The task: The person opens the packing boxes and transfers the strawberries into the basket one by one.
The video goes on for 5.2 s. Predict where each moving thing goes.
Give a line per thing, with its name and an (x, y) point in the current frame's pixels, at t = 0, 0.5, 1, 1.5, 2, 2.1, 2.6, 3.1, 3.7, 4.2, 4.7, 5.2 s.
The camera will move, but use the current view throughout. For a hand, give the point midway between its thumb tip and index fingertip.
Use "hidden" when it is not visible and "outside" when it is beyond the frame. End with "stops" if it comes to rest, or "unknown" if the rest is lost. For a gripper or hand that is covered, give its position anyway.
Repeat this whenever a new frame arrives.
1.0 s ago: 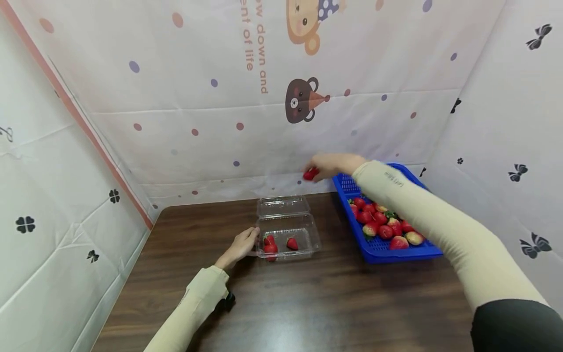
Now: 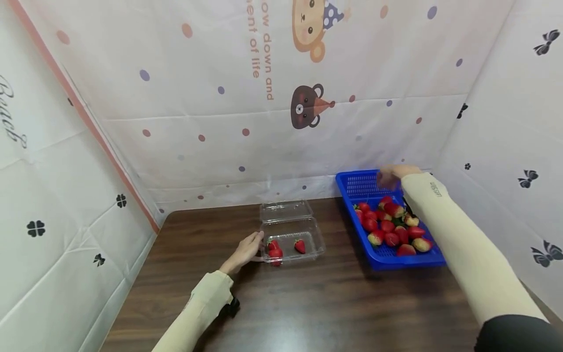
red strawberry: (300, 246) (300, 246) (303, 250) (312, 238) (355, 185) (371, 186) (398, 228) hidden hidden hidden hidden hidden
red strawberry: (276, 255) (276, 255) (276, 255) (276, 255) (276, 255) (276, 255) (276, 255) (276, 255) (275, 257) (300, 247) (373, 178) (393, 214)
right hand: (379, 188) (300, 224) (304, 254) (311, 236) (358, 186) (372, 189) (390, 218) (323, 206) (278, 263) (304, 253) (373, 183) (395, 215)

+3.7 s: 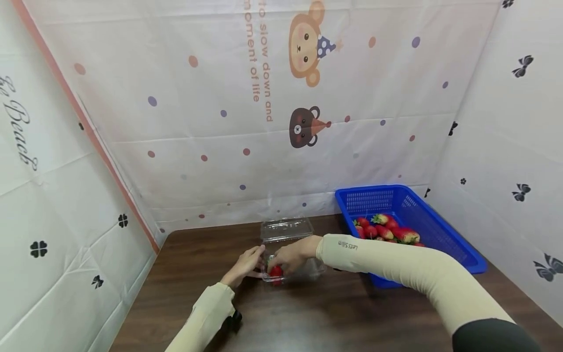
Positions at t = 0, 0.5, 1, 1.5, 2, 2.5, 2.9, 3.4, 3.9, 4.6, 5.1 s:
red strawberry: (276, 273) (301, 262) (370, 192) (391, 227) (393, 223) hidden hidden hidden hidden hidden hidden
red strawberry: (274, 264) (274, 264) (274, 264) (274, 264) (274, 264) (274, 264) (274, 264) (275, 264) (279, 265) (295, 265) (307, 267)
right hand: (279, 278) (305, 267) (370, 197) (393, 228) (374, 208) (297, 243) (278, 268) (277, 271) (282, 270) (304, 271) (318, 272)

